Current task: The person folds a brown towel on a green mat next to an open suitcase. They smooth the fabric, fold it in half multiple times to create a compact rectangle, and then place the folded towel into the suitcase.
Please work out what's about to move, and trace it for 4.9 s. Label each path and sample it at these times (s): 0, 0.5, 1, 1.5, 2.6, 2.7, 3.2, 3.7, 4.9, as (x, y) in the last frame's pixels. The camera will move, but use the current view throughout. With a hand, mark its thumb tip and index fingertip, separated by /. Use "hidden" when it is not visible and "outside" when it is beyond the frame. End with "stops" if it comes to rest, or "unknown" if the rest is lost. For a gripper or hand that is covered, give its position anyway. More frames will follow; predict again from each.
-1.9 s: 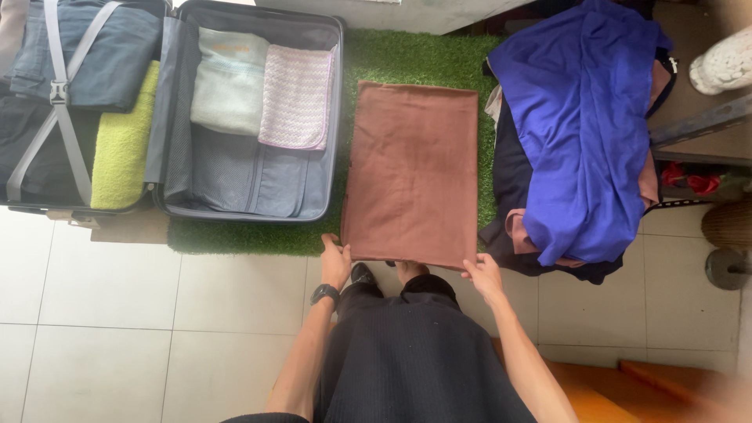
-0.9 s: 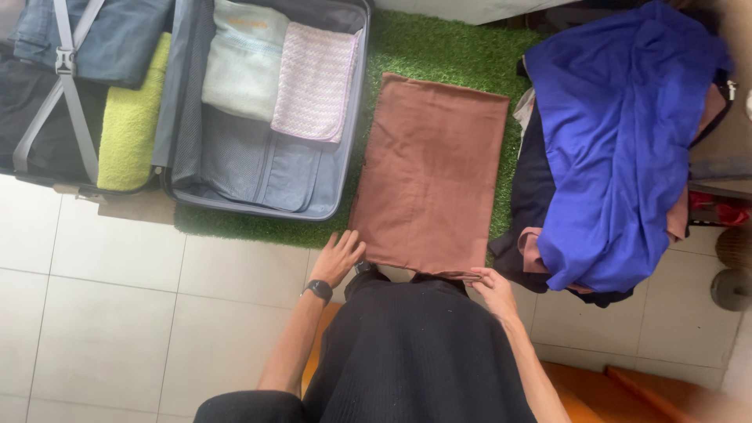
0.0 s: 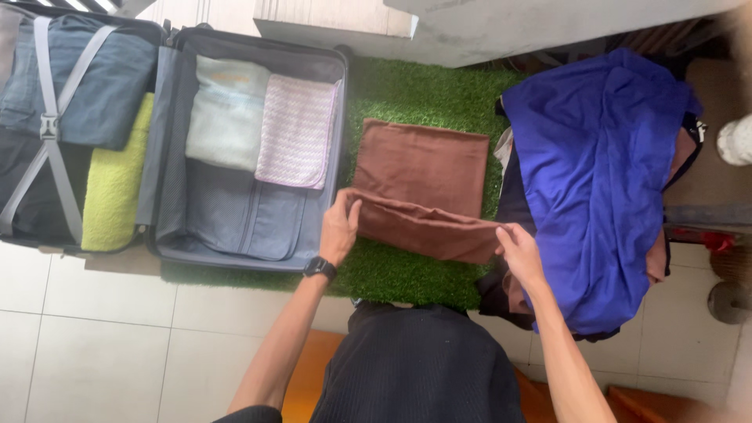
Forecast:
brown towel: (422, 192) (425, 174) (425, 180) (425, 182) (426, 181) (426, 180) (422, 178) (425, 175) (429, 177)
left hand: (359, 201)/(355, 193) (369, 131)/(369, 127) (392, 149)/(394, 137) (390, 140)/(387, 137) (395, 138)/(398, 133) (400, 139)/(403, 130) (408, 140)/(408, 135) (417, 138)/(417, 130) (451, 147)/(454, 136)
right hand: (498, 230)/(495, 229) (494, 151)/(495, 148) (462, 154)/(465, 144) (466, 144)/(469, 146) (450, 141)/(454, 140) (448, 144)/(451, 143) (448, 144)/(451, 144) (449, 136)/(453, 136) (478, 141)/(481, 140)

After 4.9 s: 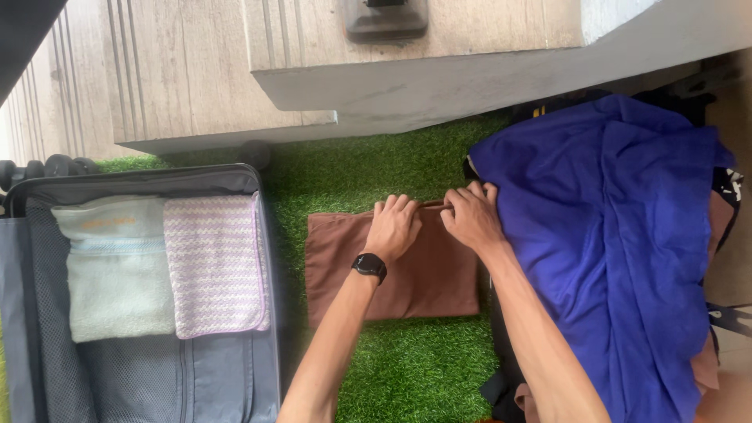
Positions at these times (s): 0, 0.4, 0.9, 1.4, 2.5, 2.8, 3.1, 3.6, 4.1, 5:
left hand: (415, 219)/(416, 204) (412, 213)/(408, 203) (336, 225)/(327, 219) (335, 218)/(330, 219) (316, 304)/(324, 305) (303, 301)/(310, 306) (326, 308)/(304, 308) (307, 311)/(308, 314) (315, 319)/(303, 318) (326, 307)/(326, 315)
right hand: (446, 208)/(449, 204) (444, 203)/(449, 186) (377, 242)/(379, 213) (366, 236)/(379, 201) (451, 292)/(449, 298) (452, 298)/(447, 307) (441, 306)/(438, 312) (459, 303)/(450, 303) (469, 298)/(469, 295) (465, 300)/(462, 304)

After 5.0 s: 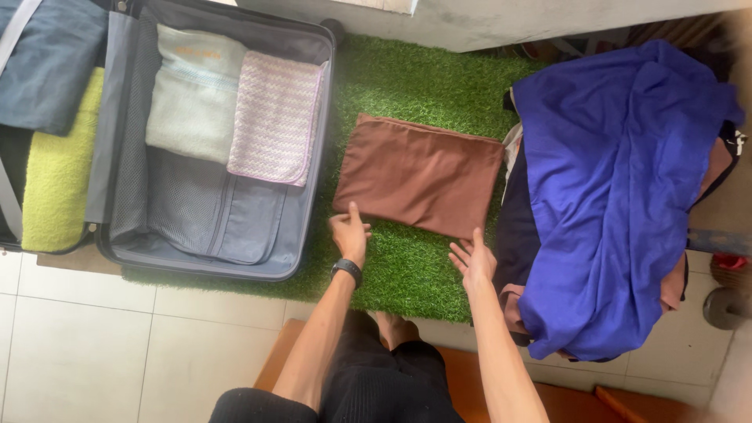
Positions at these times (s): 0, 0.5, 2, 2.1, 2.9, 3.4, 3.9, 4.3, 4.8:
left hand: (353, 206)/(348, 217) (349, 203)/(354, 215) (402, 182)/(409, 144) (404, 171)/(408, 141) (406, 137)/(403, 136) (400, 133)/(408, 126) (451, 145)/(448, 144) (434, 136)/(434, 125) (381, 129)/(378, 124)
right hand: (476, 231)/(471, 239) (457, 235)/(449, 239) (452, 170)/(488, 145) (451, 169)/(488, 145) (424, 135)/(430, 136) (452, 145)/(462, 141) (471, 142)/(476, 146) (462, 142)/(473, 135) (396, 130)/(401, 123)

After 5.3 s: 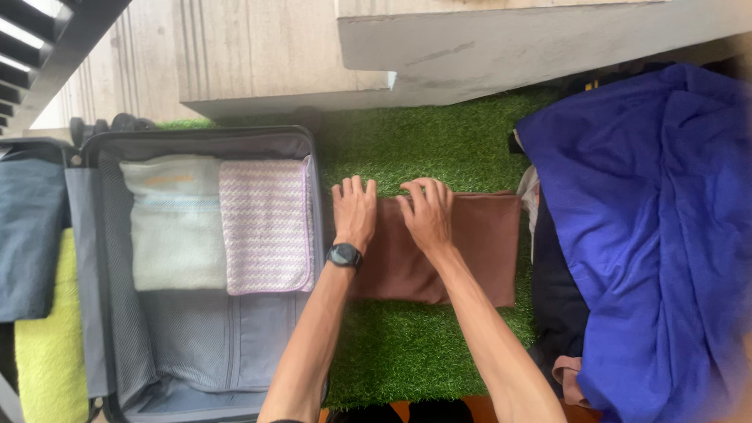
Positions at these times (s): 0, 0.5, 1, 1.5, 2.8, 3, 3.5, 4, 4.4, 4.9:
brown towel: (430, 248) (432, 248) (436, 244) (429, 241) (424, 254) (412, 285) (411, 278) (408, 274) (409, 269) (409, 267)
left hand: (365, 199)/(369, 188) (435, 199)/(433, 194) (428, 231)/(425, 224) (403, 292)/(408, 296) (345, 245)/(326, 243) (353, 266)/(324, 267) (351, 256)/(333, 246) (372, 219)/(356, 213) (365, 209)/(356, 204) (358, 250)/(339, 238)
right hand: (401, 197)/(406, 188) (488, 199)/(494, 194) (465, 239)/(472, 235) (455, 300)/(446, 302) (467, 339)/(459, 338) (419, 389)/(418, 400) (436, 243)/(450, 232) (444, 219)/(459, 217) (451, 193)/(453, 198) (388, 209)/(390, 197)

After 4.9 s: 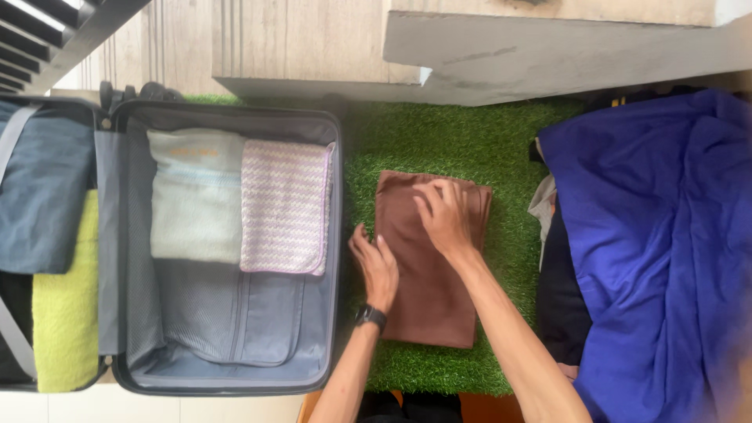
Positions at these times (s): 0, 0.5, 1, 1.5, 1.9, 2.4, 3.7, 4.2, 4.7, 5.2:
left hand: (380, 236)/(361, 223) (370, 286)/(370, 294) (370, 291)/(372, 301) (369, 308)/(359, 297) (396, 280)/(387, 252) (420, 292)/(388, 253) (416, 291)/(399, 256) (424, 298)/(405, 258) stops
right hand: (415, 200)/(418, 187) (385, 172)/(393, 172) (384, 165)/(392, 166) (386, 164)/(392, 154) (386, 244)/(377, 216) (377, 190)/(386, 146) (378, 212)/(382, 190) (385, 173)/(383, 140) (407, 233)/(405, 201) (444, 185)/(468, 151)

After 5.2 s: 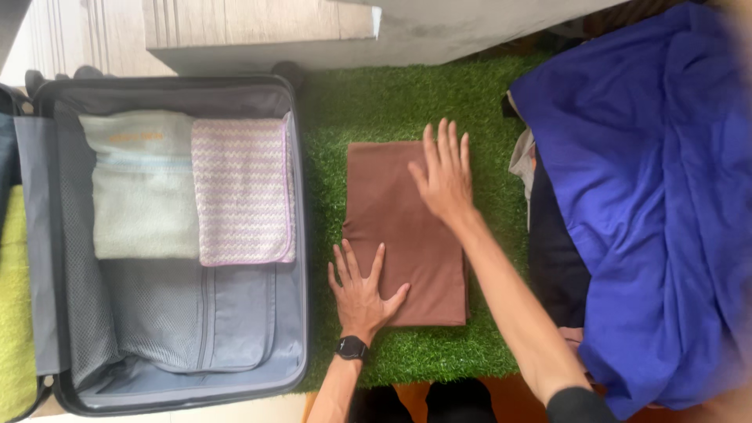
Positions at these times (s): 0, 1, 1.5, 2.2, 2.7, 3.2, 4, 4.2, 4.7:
brown towel: (407, 234) (407, 234) (407, 234) (420, 295) (429, 284) (415, 253) stops
left hand: (405, 284)/(380, 244) (391, 304)/(380, 268) (358, 306)/(332, 282) (363, 364)/(357, 347) (352, 329)/(368, 307) (359, 234)/(354, 229) (359, 252)/(352, 245) (364, 275)/(352, 264) (357, 273)/(349, 266)
right hand: (411, 162)/(430, 123) (456, 281)/(454, 250) (461, 326)/(454, 294) (479, 377)/(467, 360) (507, 317)/(505, 295) (472, 219)/(475, 206) (462, 247)/(465, 240) (458, 273)/(472, 253) (466, 272)/(472, 265)

